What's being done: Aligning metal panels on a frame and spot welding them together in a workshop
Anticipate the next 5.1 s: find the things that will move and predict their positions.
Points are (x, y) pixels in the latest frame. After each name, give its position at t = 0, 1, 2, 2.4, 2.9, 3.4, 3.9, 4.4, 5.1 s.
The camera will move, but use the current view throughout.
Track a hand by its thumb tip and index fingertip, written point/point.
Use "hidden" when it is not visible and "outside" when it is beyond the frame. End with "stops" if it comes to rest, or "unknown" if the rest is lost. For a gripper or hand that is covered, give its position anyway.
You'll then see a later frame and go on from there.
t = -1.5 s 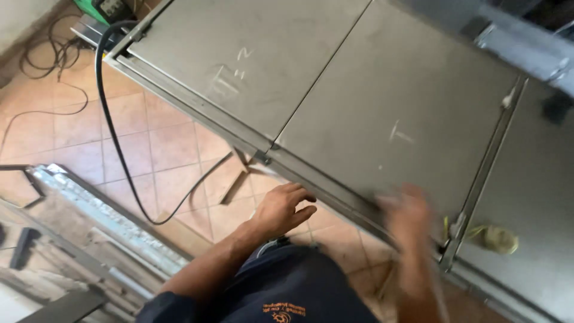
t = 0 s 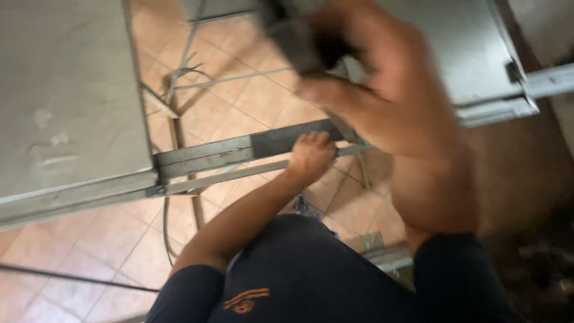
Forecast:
steel door panel marked I: (291, 31) (247, 99) stops
bunch of bent metal spacer clips: hidden (176, 251) outside outside outside outside outside outside outside
left hand: (334, 154)/(329, 153) (190, 262)/(181, 242) outside/(68, 321) outside outside outside outside outside outside
right hand: (296, 88)/(303, 32) (180, 184)/(180, 172) outside/(71, 306) outside outside outside outside outside outside

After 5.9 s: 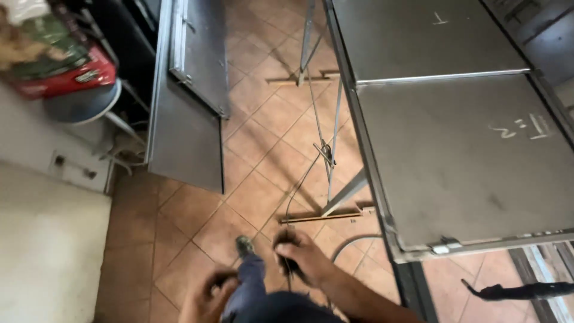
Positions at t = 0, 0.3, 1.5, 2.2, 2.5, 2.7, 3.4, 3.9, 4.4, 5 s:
steel door panel marked I: (422, 38) (422, 38) (422, 38) (397, 70) (391, 73) (381, 80) (364, 77) (355, 67) (345, 66) (408, 48)
bunch of bent metal spacer clips: (218, 287) (217, 140) (319, 23) hidden hidden hidden (319, 35) (320, 39) (315, 52) (301, 74)
left hand: (237, 280)/(240, 277) (232, 140)/(234, 142) (317, 28)/(319, 32) (317, 4)/outside (314, 20)/(319, 7) (319, 33)/(318, 23) (320, 39)/(329, 37) (317, 41)/(327, 40) (307, 50)/(319, 49) (293, 60)/(306, 58)
right hand: (277, 249)/(277, 245) (287, 169)/(284, 162) (336, 125)/(335, 124) (334, 76)/(332, 76) (334, 86)/(331, 86) (328, 96)/(325, 95) (328, 128)/(325, 126) (325, 145)/(321, 143) (310, 143)/(306, 142) (297, 85)/(308, 92)

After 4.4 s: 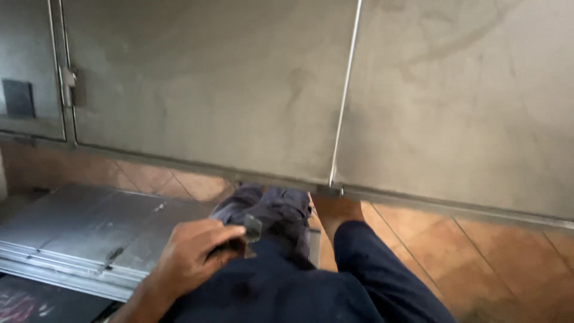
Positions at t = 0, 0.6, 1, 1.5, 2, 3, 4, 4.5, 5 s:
steel door panel marked I: (206, 81) outside outside outside outside hidden hidden hidden hidden
steel door panel marked II=2: (462, 99) (462, 99) (462, 99) (462, 99) (462, 99) (462, 99) (462, 99) outside outside
bunch of bent metal spacer clips: (244, 236) (307, 291) outside outside outside outside hidden hidden hidden
left hand: (237, 249)/(241, 229) outside/(294, 319) outside outside outside unknown
right hand: (320, 165)/(313, 166) (325, 308)/(315, 252) outside outside outside unknown

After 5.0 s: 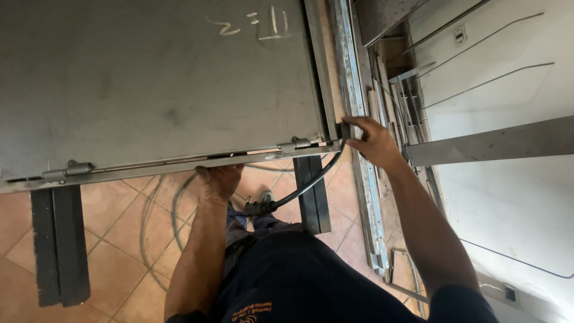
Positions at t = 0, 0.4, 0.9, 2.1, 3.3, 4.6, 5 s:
bunch of bent metal spacer clips: hidden hidden hidden (112, 222) (135, 60) stops
bent metal spacer clip: (344, 131) (333, 127) stops
left hand: (196, 169)/(213, 147) (198, 169)/(213, 151) (200, 166)/(211, 155) (107, 235)/(86, 208) (142, 170)/(158, 150) (136, 159)/(171, 162) (148, 164)/(155, 160)
right hand: (347, 143)/(344, 121) (340, 139)/(335, 111) (347, 153)/(346, 138) (147, 228)/(150, 213) (218, 185)/(223, 170) (218, 168)/(214, 156) (213, 176)/(215, 157)

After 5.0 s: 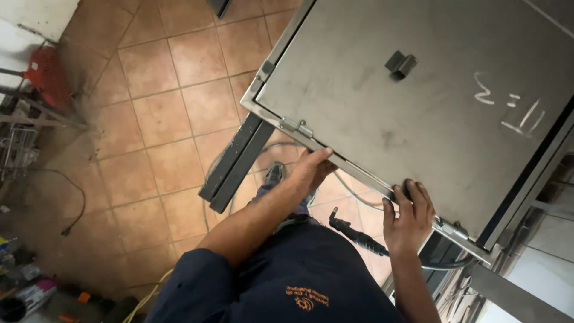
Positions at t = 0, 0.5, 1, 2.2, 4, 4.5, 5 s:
steel door panel marked II=2: (417, 99) (417, 99) (417, 99) (417, 99) (417, 99) (399, 134) (388, 128)
left hand: (333, 147)/(327, 139) (350, 155)/(343, 153) (322, 155)/(330, 139) (348, 158)/(345, 152) (316, 158)/(322, 158) (326, 165)/(322, 152) (320, 163)/(318, 152)
right hand: (382, 199)/(395, 186) (382, 196)/(396, 186) (306, 171)/(321, 140) (366, 195)/(371, 162) (423, 255)/(460, 263) (439, 232)/(477, 236) (426, 237)/(438, 232)

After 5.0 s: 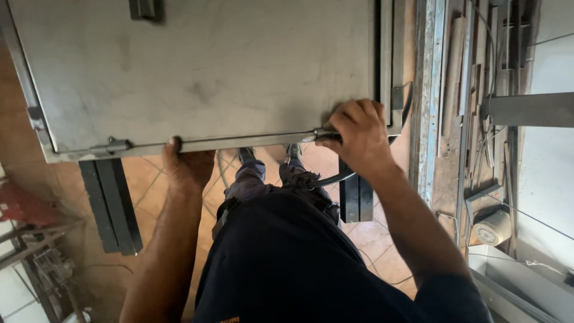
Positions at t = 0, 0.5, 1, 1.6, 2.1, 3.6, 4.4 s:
steel door panel marked II=2: (202, 58) (193, 56) (193, 57) (199, 55) (199, 47) (191, 53) (179, 62)
right hand: (315, 141)/(327, 126) (324, 140)/(321, 117) (330, 138)/(330, 121) (308, 143)/(358, 117) (299, 137)/(364, 119) (307, 148)/(357, 140) (309, 132)/(356, 139)

